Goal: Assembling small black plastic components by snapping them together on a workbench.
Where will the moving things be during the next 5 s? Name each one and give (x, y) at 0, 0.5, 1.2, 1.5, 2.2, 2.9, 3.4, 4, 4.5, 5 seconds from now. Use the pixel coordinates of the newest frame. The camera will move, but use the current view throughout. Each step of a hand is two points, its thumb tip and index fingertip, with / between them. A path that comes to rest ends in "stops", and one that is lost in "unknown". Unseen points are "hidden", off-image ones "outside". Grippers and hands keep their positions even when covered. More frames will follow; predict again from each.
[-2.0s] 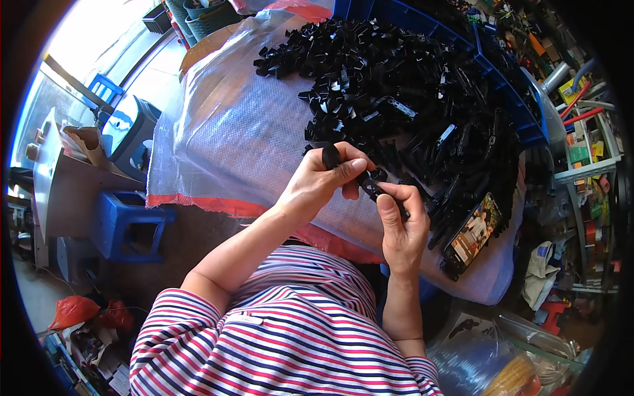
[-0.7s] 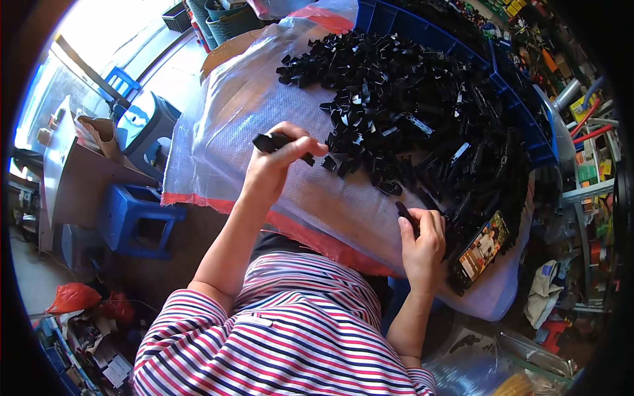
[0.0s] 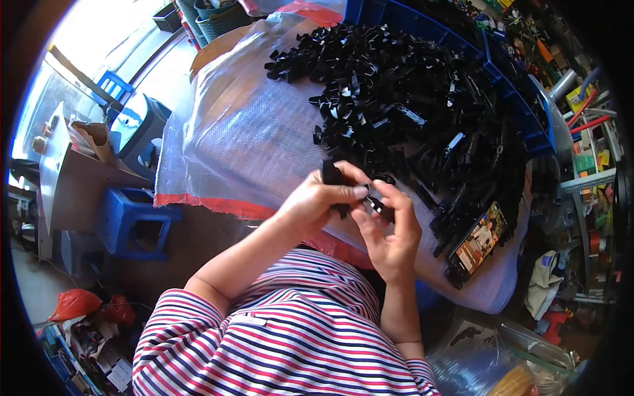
long black plastic piece: (382, 210) (392, 216) (399, 223) (391, 222) (393, 209) (414, 202) (521, 81) hidden hidden hidden
bunch of black plastic clip assemblies: (334, 182) (347, 192) (346, 188) (344, 185) (348, 189) (407, 201) (518, 78) hidden hidden hidden
small black plastic cap: (369, 198) (378, 207) (377, 202) (378, 203) (388, 186) (417, 180) (521, 74) hidden hidden hidden
left hand: (358, 186)/(360, 176) (374, 199)/(376, 197) (376, 186)/(376, 188) (376, 188)/(373, 189) (376, 188)/(377, 181) (399, 218)/(406, 166) (308, 131)/(318, 120) (302, 128)/(311, 121) stops
right hand: (360, 211)/(377, 190) (378, 216)/(382, 198) (397, 228)/(398, 218) (391, 226)/(388, 220) (387, 204)/(387, 197) (423, 189)/(413, 177) (535, 72)/(522, 79) (549, 220)/(545, 209) (497, 273)/(490, 259) (494, 266)/(488, 258)

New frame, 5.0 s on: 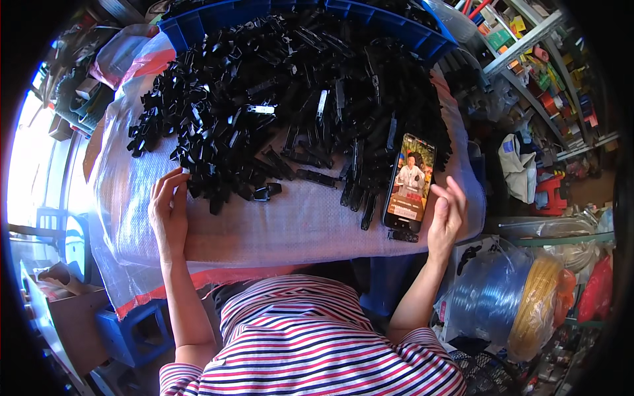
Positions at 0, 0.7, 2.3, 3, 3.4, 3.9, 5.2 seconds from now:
long black plastic piece: (317, 178) (308, 179) hidden (306, 187) stops
right hand: (443, 198)/(434, 191) (315, 189)/(312, 172) unknown

